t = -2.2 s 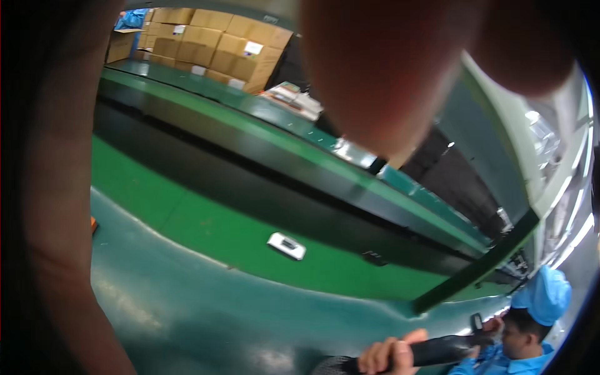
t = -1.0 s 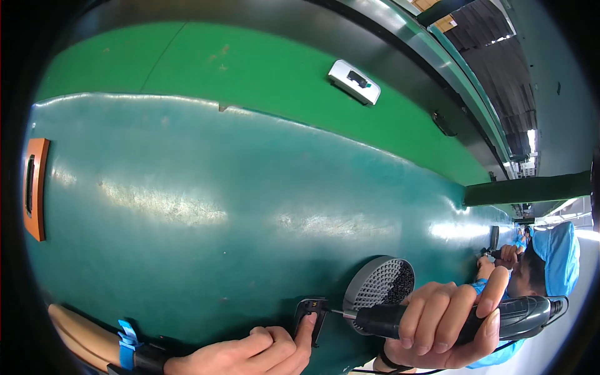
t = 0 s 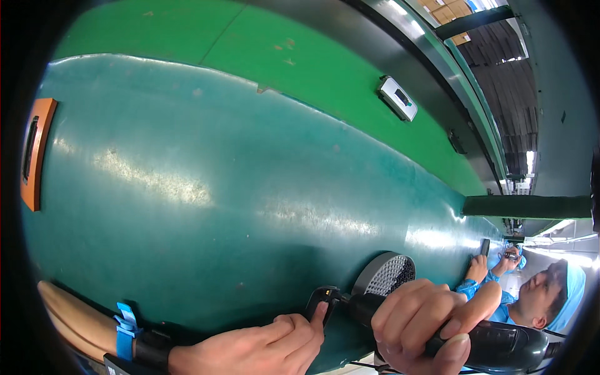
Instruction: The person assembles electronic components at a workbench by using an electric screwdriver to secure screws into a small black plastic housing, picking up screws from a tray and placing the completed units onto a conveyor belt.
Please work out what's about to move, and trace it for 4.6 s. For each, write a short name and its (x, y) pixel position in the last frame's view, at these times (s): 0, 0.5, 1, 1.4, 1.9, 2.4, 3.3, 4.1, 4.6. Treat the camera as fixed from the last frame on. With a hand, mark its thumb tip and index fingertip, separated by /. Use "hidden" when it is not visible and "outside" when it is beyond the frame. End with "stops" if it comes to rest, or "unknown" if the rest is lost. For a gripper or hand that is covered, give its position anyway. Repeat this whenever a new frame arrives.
black electric screwdriver: (450, 336) (471, 309) (471, 307) (471, 288) (415, 357) (380, 368) (470, 334) (458, 332) outside
small black plastic housing: (323, 307) (286, 302) (281, 307) (289, 304) (265, 303) (251, 304) (257, 300) (251, 288) (255, 283)
left hand: (292, 349)/(314, 315) (271, 325)/(278, 312) (262, 326)/(271, 314) (265, 325)/(273, 312) (236, 332)/(247, 310) (227, 332)/(240, 308) (235, 327)/(241, 313) (233, 323)/(239, 299) (232, 319)/(238, 298)
right hand: (458, 357)/(464, 328) (503, 303)/(490, 295) (498, 293)/(486, 284) (500, 265)/(485, 266) (486, 353)/(465, 348) outside/(432, 359) (514, 325)/(501, 314) (493, 316)/(480, 307) outside

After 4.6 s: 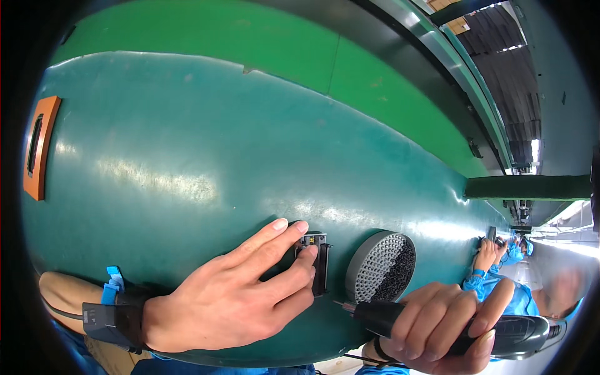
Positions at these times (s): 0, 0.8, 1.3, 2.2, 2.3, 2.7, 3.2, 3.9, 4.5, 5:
black electric screwdriver: (450, 329) (413, 341) (484, 283) (479, 283) (477, 293) (432, 329) (409, 331) (375, 353) (493, 291) (480, 283)
small black plastic housing: (312, 263) (316, 262) (310, 267) (308, 264) (312, 265) (315, 262) (314, 258) (315, 247) outside outside
left hand: (290, 299)/(298, 277) (295, 286)/(296, 280) (280, 302)/(298, 276) (280, 299)/(297, 274) (286, 298)/(299, 275) (292, 298)/(303, 275) (291, 286)/(295, 275) (289, 291)/(296, 273) (269, 33)/(258, 14) (127, 16)/outside
right hand: (495, 342)/(494, 319) outside/(440, 349) (514, 269)/(500, 270) (512, 262)/(501, 262) (521, 281)/(512, 280) (477, 348)/(473, 328) (453, 362)/(455, 338) outside/(408, 364) (506, 272)/(494, 277) (488, 261)/(479, 265)

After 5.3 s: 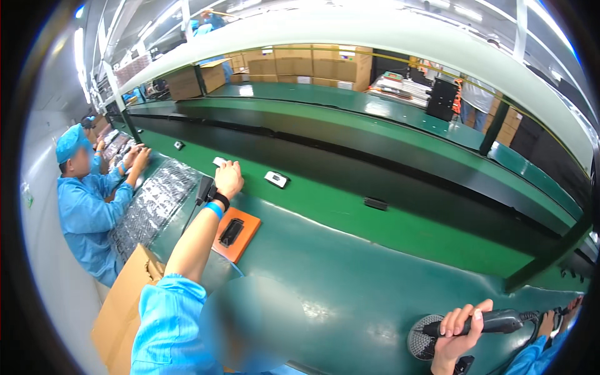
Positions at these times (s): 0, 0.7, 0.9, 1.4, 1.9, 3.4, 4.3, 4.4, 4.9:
black electric screwdriver: (473, 324) (476, 323) (477, 325) (510, 330) (474, 320) (439, 324) (427, 320) (427, 320) (465, 319)
small black plastic housing: (276, 179) (286, 179) (292, 182) (350, 227) (379, 341) (392, 347) (397, 345) (397, 346) (386, 346)
left hand: (237, 174)/(235, 167) (283, 180)/(291, 169) (292, 184)/(297, 177) (319, 219)/(326, 215) (360, 351)/(377, 340) (372, 351)/(377, 344) stops
right hand: (480, 309)/(476, 314) (483, 307)/(478, 313) (482, 309)/(478, 316) (522, 313)/(517, 310) (493, 306)/(482, 310) (463, 310)/(456, 310) (443, 312)/(439, 313) (443, 314)/(439, 313) (489, 306)/(476, 298)

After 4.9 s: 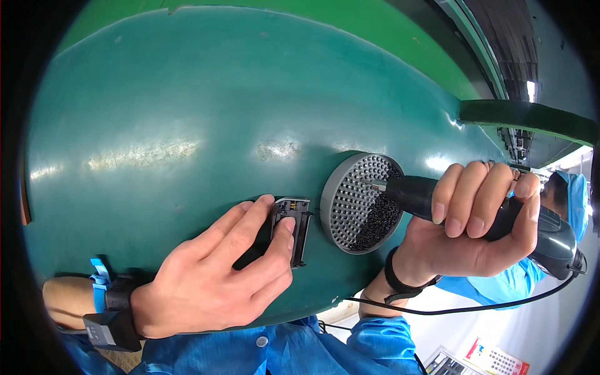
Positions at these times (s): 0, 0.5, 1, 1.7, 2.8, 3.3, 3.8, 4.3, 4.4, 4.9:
black electric screwdriver: (483, 214) (477, 213) (434, 296) (408, 290) (491, 213) (480, 212) (500, 218) (426, 214) (423, 210) (420, 249)
small black plastic housing: (291, 231) (292, 231) (297, 207) (302, 201) (290, 213) (291, 213) (291, 212) (292, 207) stops
left hand: (267, 263)/(275, 245) (267, 263)/(275, 244) (269, 240)/(277, 230) (278, 243)/(279, 229) (265, 248)/(274, 229) (262, 246)/(274, 230) (263, 256)/(271, 236) (261, 256)/(274, 229) (262, 255)/(276, 227) (266, 260)/(278, 235)
right hand: (537, 206)/(527, 180) (533, 197)/(513, 186) (492, 330)/(497, 288) (474, 328)/(480, 276) (538, 203)/(523, 194) (535, 199)/(517, 190) (568, 197)/(552, 202) (544, 195)/(510, 190) (541, 192)/(505, 187) (541, 240)/(502, 239)

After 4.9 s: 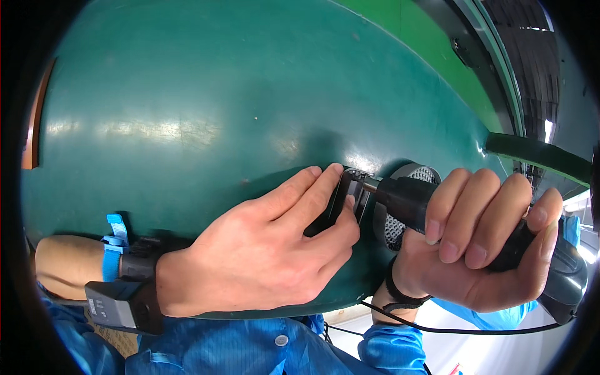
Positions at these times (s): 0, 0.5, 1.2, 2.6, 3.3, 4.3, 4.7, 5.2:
black electric screwdriver: (483, 232) (484, 229) (494, 238) (508, 219) (462, 277) (434, 302) (499, 249) (497, 231)
small black plastic housing: (352, 199) (352, 197) (352, 202) (336, 198) (350, 194) (347, 182) (356, 223) outside
left hand: (313, 246)/(329, 223) (313, 245)/(329, 222) (311, 240)/(330, 222) (290, 242)/(320, 213) (315, 224)/(323, 217) (314, 230)/(324, 212) (323, 230)/(327, 208) (401, 15)/outside
right hand: (555, 230)/(538, 218) (556, 226)/(539, 214) (559, 256)/(547, 243) (544, 206)/(533, 201) (520, 299)/(513, 269) outside/(478, 311) (521, 228)/(506, 227) (518, 204)/(509, 205)

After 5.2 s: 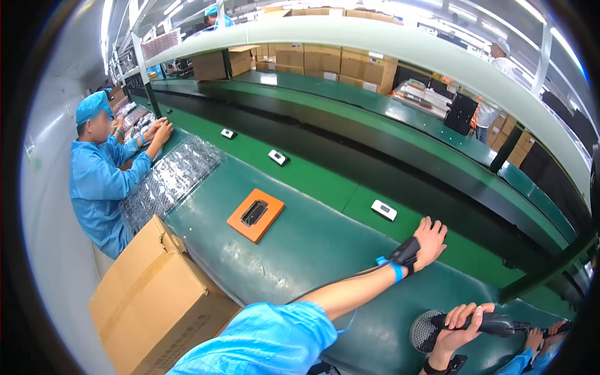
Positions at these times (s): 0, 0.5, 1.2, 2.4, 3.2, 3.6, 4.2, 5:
black electric screwdriver: (473, 323) (480, 327) (494, 328) (458, 323) (432, 325) (432, 325) (426, 322) (459, 320)
small black plastic housing: (435, 234) (454, 232) stops
small black plastic housing: (277, 157) (286, 164) (350, 207) (383, 330) (389, 326) (390, 325) (391, 325) (388, 328)
left hand: (441, 241)/(440, 225) (278, 168)/(287, 157) (334, 207)/(342, 202) (357, 342)/(380, 329) (370, 339)/(381, 329) (372, 339)/(380, 331) (372, 340)/(378, 332) (366, 344)/(381, 330)
right hand: (482, 307)/(478, 310) (479, 312)/(478, 315) (503, 314)/(502, 314) (478, 313)/(468, 313) (457, 317)/(449, 313) (456, 318)/(448, 315) (449, 315)/(439, 312) (484, 313)/(470, 303)

